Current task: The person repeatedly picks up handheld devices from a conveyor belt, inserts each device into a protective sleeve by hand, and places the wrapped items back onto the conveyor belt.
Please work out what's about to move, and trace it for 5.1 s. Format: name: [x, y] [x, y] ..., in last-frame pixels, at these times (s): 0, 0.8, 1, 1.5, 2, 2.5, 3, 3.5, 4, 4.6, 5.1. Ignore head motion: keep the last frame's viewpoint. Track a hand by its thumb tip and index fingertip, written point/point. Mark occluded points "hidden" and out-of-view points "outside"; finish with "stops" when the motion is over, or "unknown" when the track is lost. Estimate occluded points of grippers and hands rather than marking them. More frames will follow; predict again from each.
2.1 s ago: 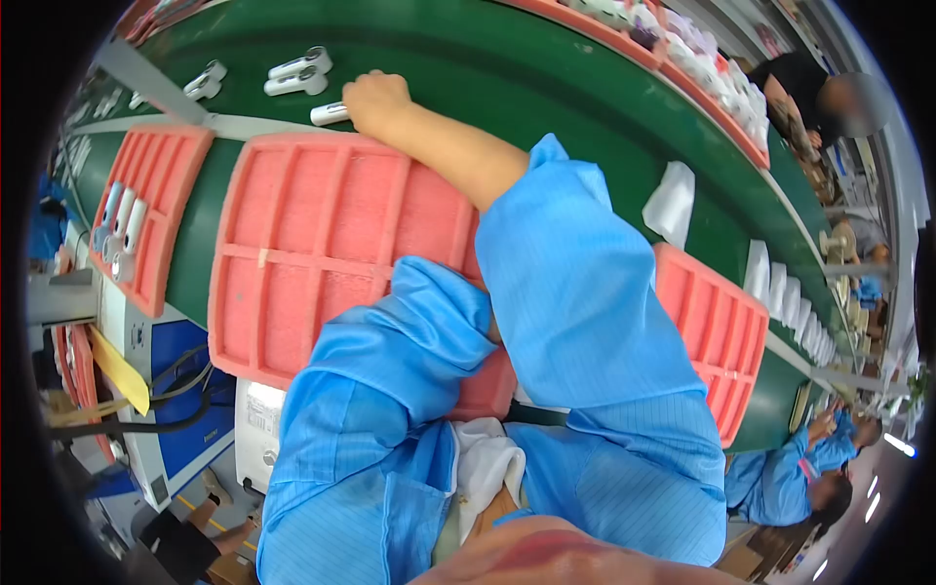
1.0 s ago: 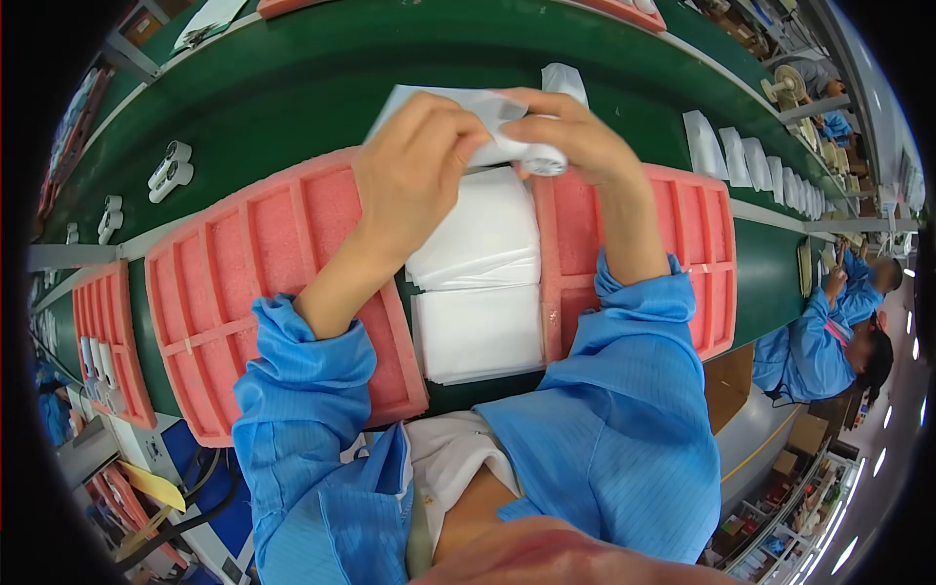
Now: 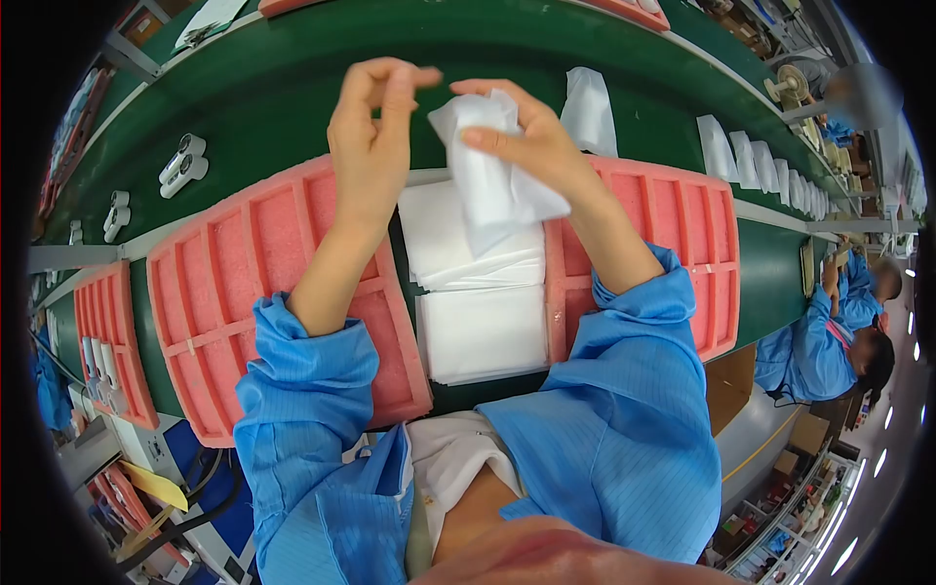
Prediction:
white handheld fan: [184, 175] [184, 175] [186, 181] [376, 91] [515, 87] [520, 96] [500, 92] [508, 114] [468, 125] [448, 106] hidden
white handheld fan: [181, 156] [181, 156] [181, 156] [181, 156] [181, 156] [181, 156] [181, 156] [181, 156] [181, 156] [181, 156] [263, 131]
white protective sleeve: [490, 168] [576, 111] stops
white protective sleeve: hidden hidden hidden [467, 228] [456, 172] [440, 109] [431, 87] [441, 75] [469, 137] [443, 109] [533, 93]
left hand: [407, 77]/[413, 77] [505, 218]/[494, 197] [453, 220]/[444, 205] [511, 216]/[503, 209] [476, 149]/[467, 147] [439, 103]/[435, 99] [422, 84]/[420, 83] [479, 133]/[480, 86] [460, 104]/[439, 76] [521, 218]/[512, 197] [512, 220]/[511, 198]
right hand: [461, 133]/[460, 90] [197, 175]/[188, 146] [198, 178]/[191, 160] [376, 85]/[370, 103] [532, 73]/[502, 66] [530, 70]/[486, 82] [514, 76]/[485, 70] [513, 75]/[505, 78] [494, 77]/[449, 60] [436, 84]/[449, 58] [264, 139]/[259, 113]

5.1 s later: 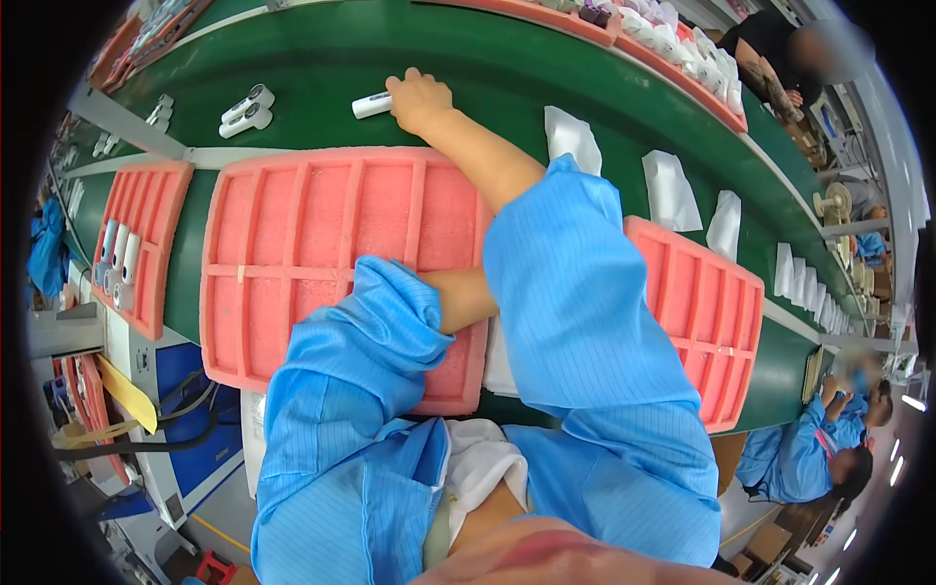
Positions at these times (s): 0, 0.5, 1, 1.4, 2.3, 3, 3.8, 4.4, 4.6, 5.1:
white handheld fan: [380, 102] [588, 131] [668, 178] [654, 194] [632, 182] hidden hidden hidden hidden hidden
white handheld fan: [246, 121] [246, 121] [246, 121] [246, 121] [246, 121] [246, 121] [385, 81] [605, 145] [603, 162] [593, 174]
white protective sleeve: hidden [560, 256] [607, 227] [622, 165] [631, 197] [626, 179] stops
left hand: [597, 262]/[601, 243] [598, 271]/[594, 250] [604, 213]/[598, 207] [609, 159]/[605, 154] [620, 152]/[624, 115] [596, 273]/[600, 239] [582, 247]/[590, 241] [603, 180]/[607, 148] [617, 192]/[612, 168] [586, 166]/[592, 148]
right hand: [391, 110]/[393, 84] [615, 111]/[559, 131] [672, 176]/[649, 160] [657, 188]/[637, 157] [599, 195]/[619, 120] [495, 101]/[510, 78] [373, 86]/[387, 93] [660, 124]/[623, 151] [666, 152]/[629, 132] [592, 185]/[593, 154]

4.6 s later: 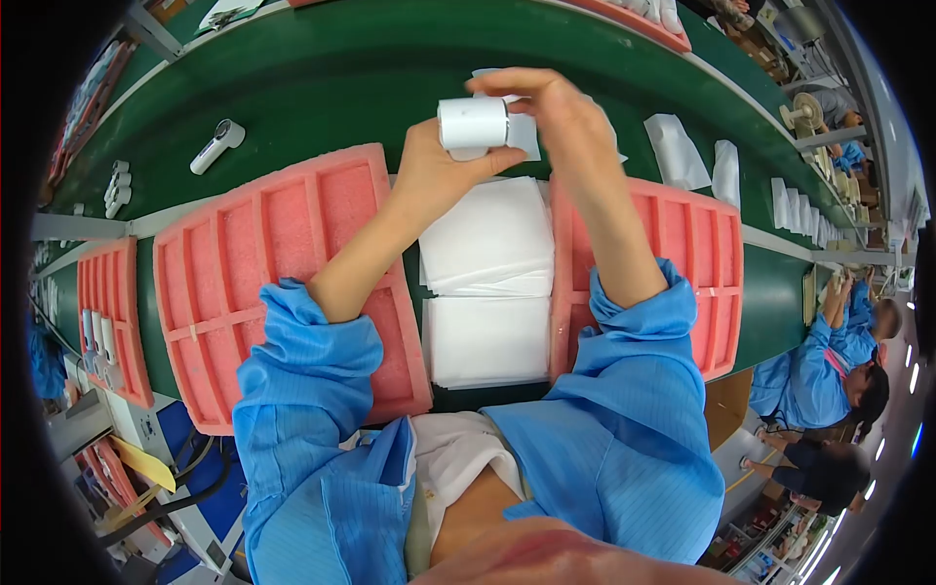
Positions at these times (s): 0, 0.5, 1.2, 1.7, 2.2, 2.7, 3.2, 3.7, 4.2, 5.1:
white handheld fan: [471, 126] [463, 143] [457, 138] [472, 138] [450, 111] [494, 135] [459, 120] [468, 124] [490, 130] [542, 104]
left hand: [513, 152]/[503, 125] [470, 132]/[472, 110] [473, 135]/[473, 119] [490, 138]/[480, 123] [508, 131]/[478, 140] [510, 152]/[502, 144] [408, 71]/[498, 119] [423, 76]/[499, 126] [471, 135]/[488, 97] [524, 234]/[511, 215]
right hand: [540, 90]/[494, 80] [452, 161]/[448, 122] [489, 122]/[465, 89] [540, 72]/[515, 82] [561, 63]/[551, 87] [536, 86]/[520, 107] [562, 200]/[604, 203] [604, 211]/[624, 224] [633, 227]/[635, 174] [535, 103]/[525, 99]

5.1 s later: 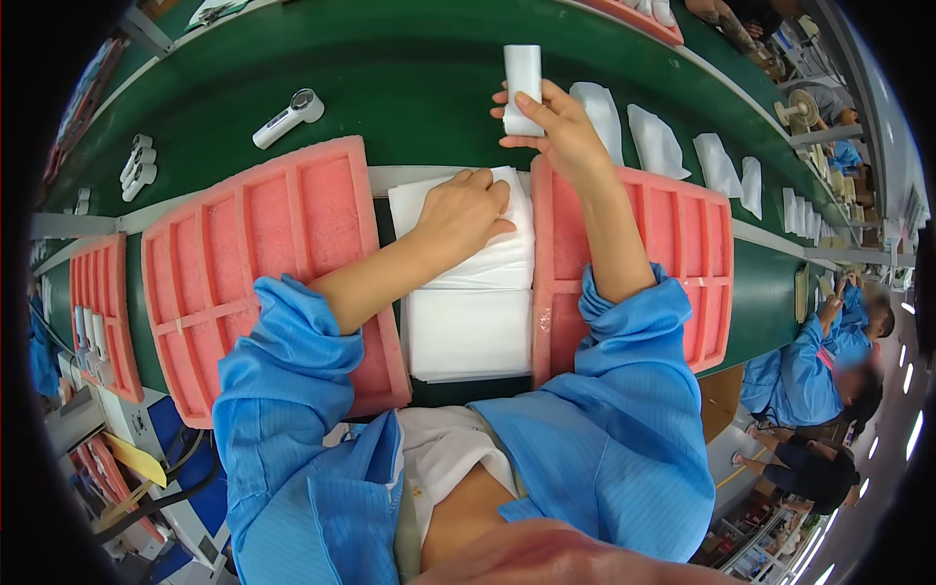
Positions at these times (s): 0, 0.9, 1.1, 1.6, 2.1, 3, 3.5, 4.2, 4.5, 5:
white handheld fan: [522, 92] [529, 161] [525, 155] [533, 120] hidden hidden hidden hidden hidden hidden
white handheld fan: [288, 118] [288, 118] [288, 118] [288, 118] [288, 118] [517, 110] [512, 126] [470, 146] [514, 109] hidden
white protective sleeve: [465, 219] [443, 99] [466, 103] [529, 131] [602, 118] stops
white protective sleeve: hidden hidden hidden hidden [460, 223] [443, 124] [417, 102] [472, 166] [515, 112] [579, 112]
left hand: [507, 226]/[494, 206] [494, 157]/[490, 141] [493, 168]/[501, 113] [479, 133]/[463, 88] [500, 217]/[498, 194] [446, 113]/[440, 108] [481, 139]/[476, 115] [438, 90]/[425, 47] [503, 194]/[492, 178] [488, 214]/[490, 181]
right hand: [518, 92]/[508, 88] [515, 129]/[501, 127] [516, 116]/[515, 131] [494, 105]/[519, 50] [365, 99]/[353, 54] [544, 96]/[516, 93] [498, 105]/[484, 105] [449, 150]/[458, 55] [514, 58]/[523, 73] [191, 154]/[183, 129]

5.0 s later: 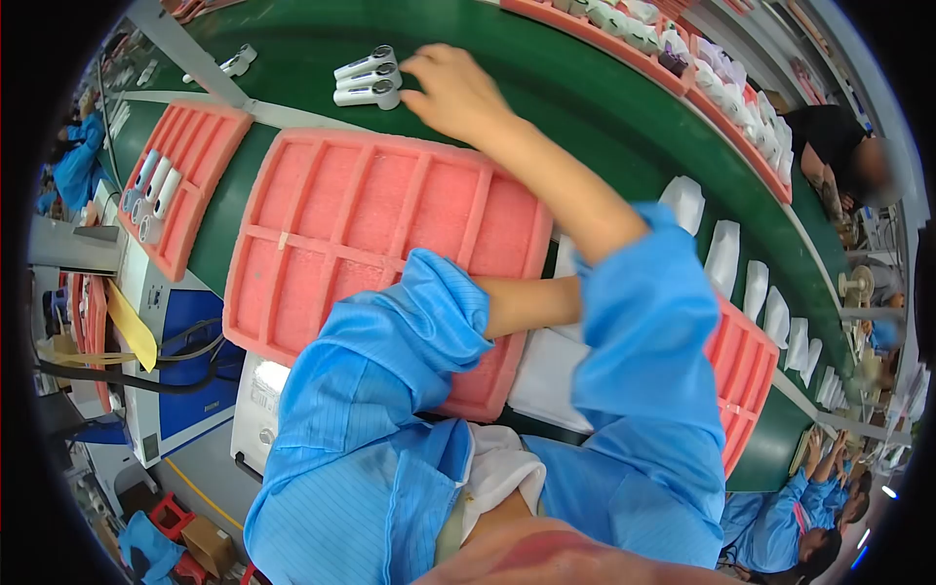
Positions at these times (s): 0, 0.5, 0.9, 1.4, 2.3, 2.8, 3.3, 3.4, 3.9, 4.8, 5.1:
white handheld fan: [367, 97] [474, 111] [678, 188] [701, 239] [676, 249] [666, 203] [666, 197] [651, 196] hidden hidden hidden
white handheld fan: [367, 79] [367, 79] [367, 79] [367, 79] [367, 79] [367, 79] [367, 79] [367, 79] [429, 101] [722, 227] [681, 227]
white protective sleeve: hidden hidden [633, 276] [707, 220] [673, 200] [703, 245] [682, 206] [657, 205] [737, 249] stops
left hand: [644, 297]/[655, 273] [641, 306]/[648, 294] [644, 263]/[641, 256] [661, 198]/[657, 195] [683, 246]/[693, 233] [682, 239]/[686, 170] [662, 232]/[668, 222] [649, 280]/[651, 265] [642, 307]/[647, 285] [650, 192]/[646, 186] [654, 192]/[653, 184]
right hand: [410, 94]/[412, 66] [473, 130]/[483, 124] [689, 188]/[668, 181] [716, 237]/[705, 199] [682, 227]/[671, 212] [711, 220]/[707, 171] [661, 168]/[665, 172] [653, 162]/[661, 170] [447, 105]/[451, 82] [728, 218]/[705, 195] [701, 213]/[666, 201]

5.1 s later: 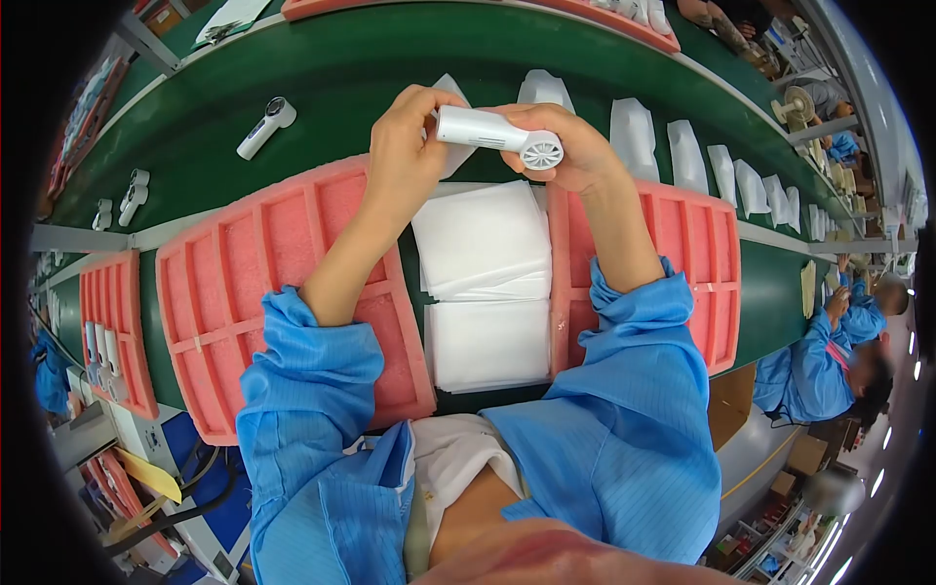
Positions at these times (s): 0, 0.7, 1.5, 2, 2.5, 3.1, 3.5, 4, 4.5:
white handheld fan: [499, 136] [514, 120] [483, 150] hidden hidden hidden hidden hidden hidden
white handheld fan: [266, 129] [266, 129] [266, 129] [266, 129] [324, 106] [515, 111] [569, 134] [537, 146] [533, 123]
white protective sleeve: [452, 120] [474, 93] [483, 162] [524, 129] stops
white protective sleeve: hidden hidden hidden [476, 239] [445, 237] [493, 232] [491, 147] [486, 117] [472, 96]
left hand: [456, 116]/[453, 108] [495, 142]/[489, 107] [450, 101]/[436, 95] [523, 230]/[516, 213] [530, 232]/[531, 210] [518, 220]/[506, 211] [485, 141]/[476, 139] [487, 132]/[481, 128] [510, 157]/[510, 130]
right hand: [521, 107]/[480, 116] [512, 103]/[515, 98] [463, 149]/[460, 92] [462, 86]/[470, 62] [327, 122]/[340, 105] [530, 97]/[511, 106] [577, 119]/[548, 100] [533, 127]/[508, 111] [523, 120]/[529, 87]

